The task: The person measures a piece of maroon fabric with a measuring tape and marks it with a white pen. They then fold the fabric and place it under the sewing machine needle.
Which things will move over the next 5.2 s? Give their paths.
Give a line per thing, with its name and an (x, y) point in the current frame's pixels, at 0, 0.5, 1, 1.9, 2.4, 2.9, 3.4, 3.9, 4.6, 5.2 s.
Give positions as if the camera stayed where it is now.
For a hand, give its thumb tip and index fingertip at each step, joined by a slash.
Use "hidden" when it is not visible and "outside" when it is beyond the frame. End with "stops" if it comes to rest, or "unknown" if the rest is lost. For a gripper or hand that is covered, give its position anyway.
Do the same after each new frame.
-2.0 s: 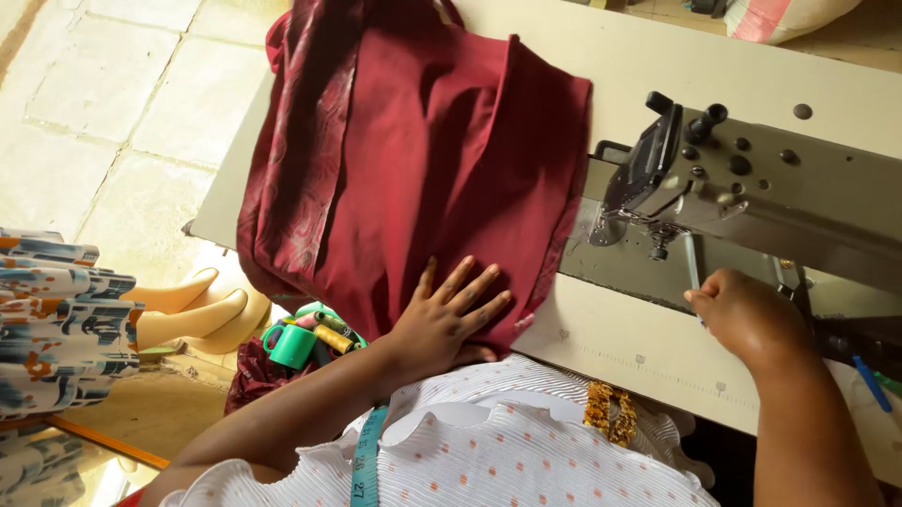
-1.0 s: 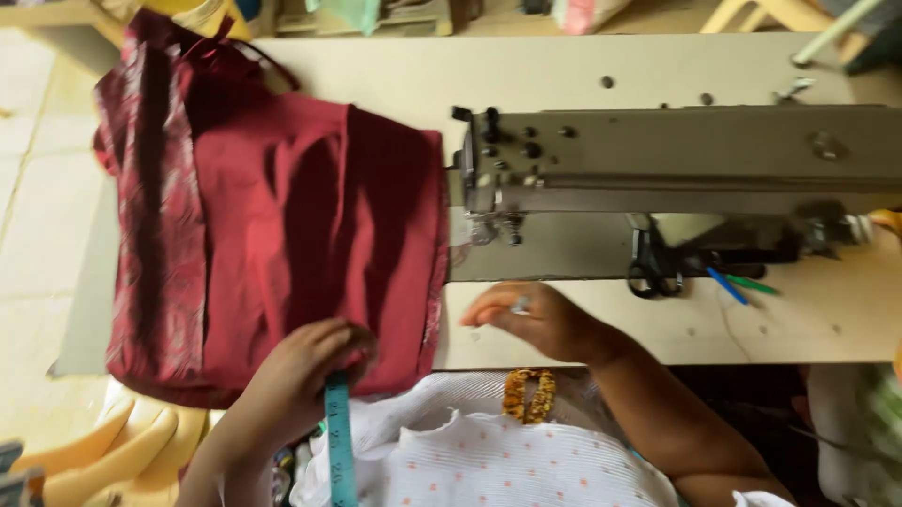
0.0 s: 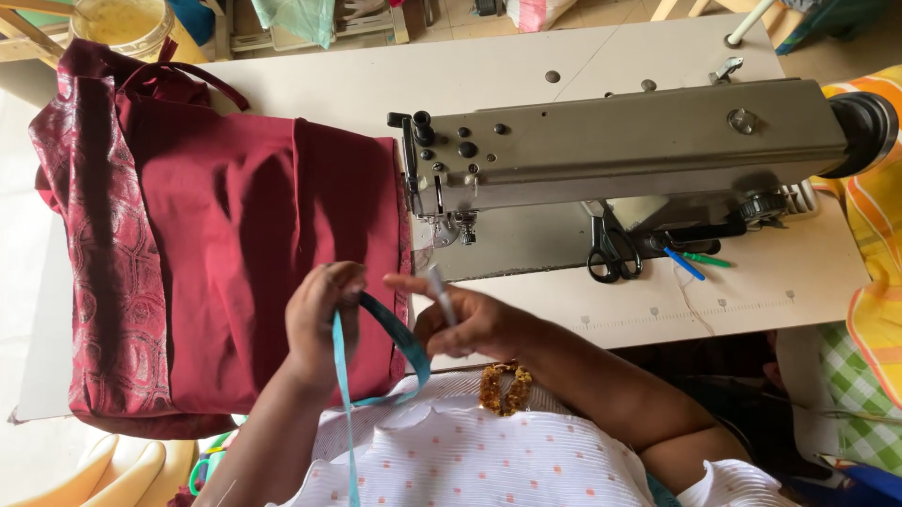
maroon fabric garment: (225, 253) (225, 253) (225, 253) (225, 253) (225, 253) (236, 259) (230, 287) (239, 285) stops
white pen: (441, 296) (424, 316) (685, 284) (494, 303) (481, 271) (482, 269) (484, 257) (495, 243) (439, 276) (529, 250)
blue measuring tape: (345, 352) (368, 347) (472, 287) (443, 368) (445, 374) (452, 368) (461, 367) (481, 354) (466, 364) (487, 361)
left hand: (356, 279)/(363, 273) (390, 302)/(394, 292) (358, 304)/(359, 295) (420, 295)/(423, 289) (401, 249)/(397, 227) (408, 221)/(381, 177) (441, 309)/(420, 253) (452, 327)/(432, 268) (443, 329)/(431, 293) (449, 324)/(437, 275)
right hand: (429, 353)/(390, 285) (417, 373)/(381, 308) (678, 274)/(667, 262) (459, 317)/(477, 333) (467, 281)/(465, 279) (471, 286)/(472, 284) (478, 270)/(478, 270) (490, 242)/(489, 238) (425, 282)/(425, 247) (515, 268)/(517, 258)

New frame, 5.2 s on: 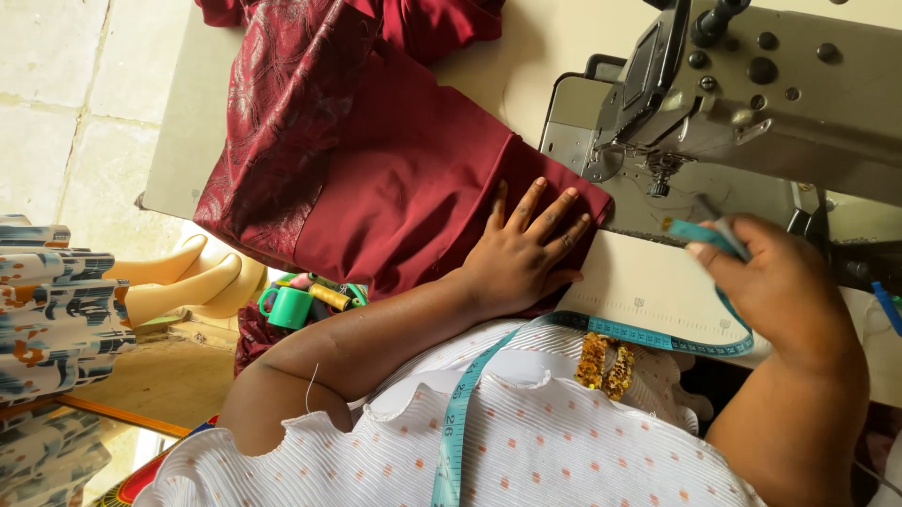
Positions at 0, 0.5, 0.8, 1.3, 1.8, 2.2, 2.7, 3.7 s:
white pen: (724, 231) (638, 209) (639, 204) (682, 217) (731, 235) (696, 209) (668, 190) (659, 195)
blue measuring tape: (592, 324) (575, 317) (576, 317) (585, 319) (599, 324) (592, 323) (580, 301) (579, 300)
right hand: (696, 246)/(697, 233) (622, 218)/(627, 208) (622, 223)/(626, 217) (661, 205)/(672, 198) (745, 185)/(711, 212) (665, 208)/(682, 199) (605, 194)/(607, 184) (600, 199)/(602, 191)

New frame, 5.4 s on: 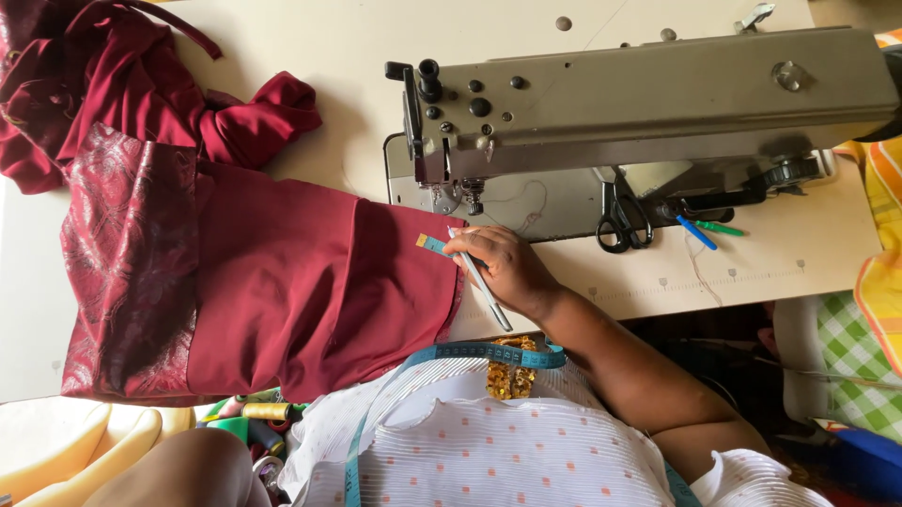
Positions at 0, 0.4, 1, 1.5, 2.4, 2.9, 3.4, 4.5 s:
white pen: (479, 280) (481, 280) (477, 280) (478, 297) (526, 242) (516, 245) (500, 250) (449, 289)
blue measuring tape: (465, 349) (467, 349) (461, 350) (437, 357) (440, 350) (437, 348) (426, 344) (417, 339)
right hand: (454, 256)/(445, 249) (454, 259)/(445, 251) (450, 258)/(439, 252) (446, 271)/(445, 259) (478, 227)/(475, 220) (472, 235)/(467, 227) (448, 243)/(445, 234) (421, 271)/(421, 258)

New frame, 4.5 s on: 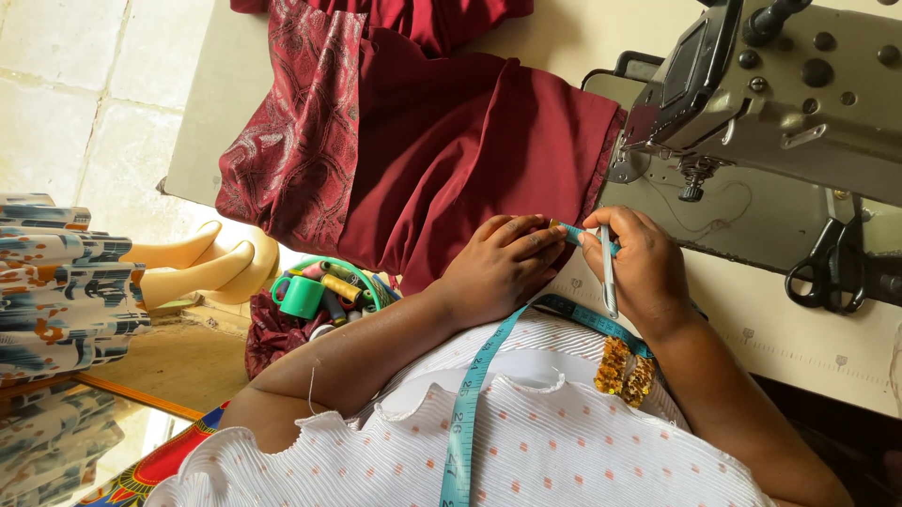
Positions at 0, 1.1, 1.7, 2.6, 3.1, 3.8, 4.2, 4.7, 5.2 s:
white pen: (607, 268) (618, 216) (621, 214) (604, 268) (618, 256) (630, 256) (632, 252) (635, 198) (657, 205)
left hand: (560, 272)/(565, 251) (559, 269)/(559, 251) (557, 270)/(559, 251) (559, 244)/(563, 226) (569, 256)/(573, 197) stops
right hand: (584, 236)/(591, 222) (558, 220)/(558, 211) (559, 217)/(559, 210) (591, 249)/(600, 216) (607, 221)/(605, 208) (618, 215)/(609, 211) (610, 218)/(608, 202) (573, 196)/(575, 186) (592, 181)/(586, 174)

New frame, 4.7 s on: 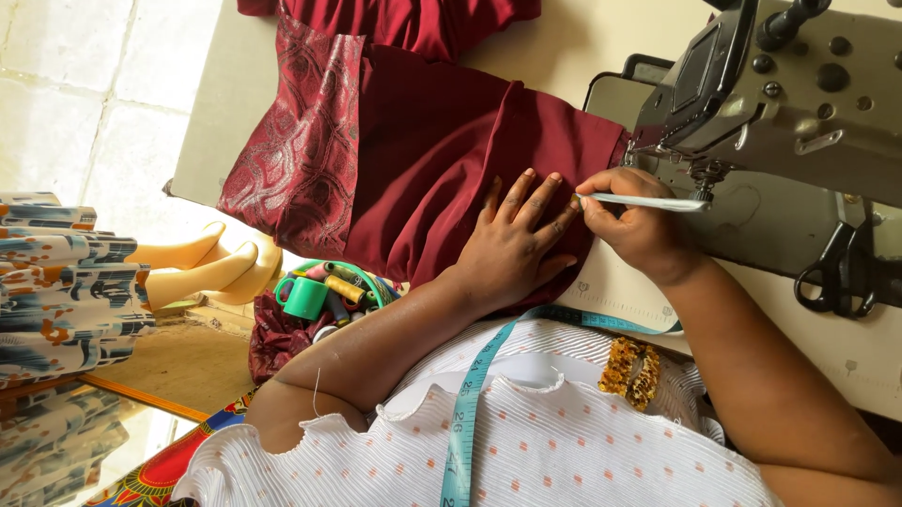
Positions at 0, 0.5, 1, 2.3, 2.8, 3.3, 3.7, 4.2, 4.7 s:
maroon fabric garment: (417, 144) (417, 144) (417, 144) (520, 69) (461, 83) (473, 86) (466, 80) (445, 93) (465, 108)
white pen: (643, 201) (665, 208) (662, 296) (726, 357) (721, 354) (724, 353) (721, 351) (715, 356) (736, 336)
blue measuring tape: (555, 313) (556, 313) (582, 318) (639, 342) (641, 342) (644, 343) (642, 342) (640, 347) (620, 337)
left hand: (574, 261)/(579, 205) (574, 260)/(578, 204) (548, 235)/(563, 197) outside (556, 186)/(573, 152) (567, 230)/(565, 169) (588, 186)/(575, 124) (608, 136)/(579, 84) (550, 241)/(565, 212)
right hand: (580, 199)/(582, 188) (599, 184)/(593, 177) (660, 260)/(654, 245) (719, 315)/(721, 301) (714, 311)/(716, 296) (717, 311)/(718, 297) (711, 310)/(714, 297) (705, 310)/(705, 297) (697, 290)/(706, 282)

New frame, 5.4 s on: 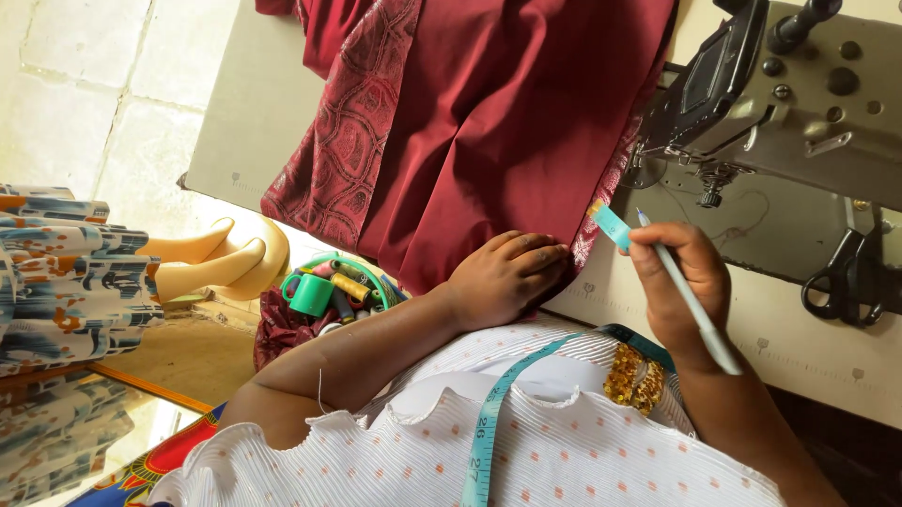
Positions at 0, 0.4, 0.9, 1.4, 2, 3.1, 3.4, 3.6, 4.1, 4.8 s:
maroon fabric garment: (458, 134) (458, 134) (458, 134) (458, 134) (458, 134) (458, 134) (485, 93) (481, 100) (483, 110) (475, 131)
white pen: (688, 293) (630, 288) (621, 289) (641, 270) (621, 225) (633, 287) (637, 292) (641, 289) (644, 279) (651, 275)
blue measuring tape: (578, 335) (574, 339) (573, 339) (573, 339) (594, 345) (593, 247) (592, 246) (605, 234) (604, 231) (598, 245)
left hand: (556, 294)/(565, 268) (557, 285)/(571, 268) (558, 278)/(572, 265) (564, 280)/(571, 264) (559, 281)/(568, 265) (576, 230)/(593, 208) (565, 217)/(566, 169) (561, 243)/(564, 189) (552, 292)/(569, 233) (572, 276)/(579, 258)
right hand: (634, 240)/(634, 236) (599, 253)/(601, 239) (599, 254)/(598, 242) (611, 235)/(602, 212) (566, 228)/(566, 218) (611, 261)/(617, 249) (612, 263)/(621, 262) (621, 259)/(624, 255) (626, 246)/(629, 237) (623, 250)/(629, 232)

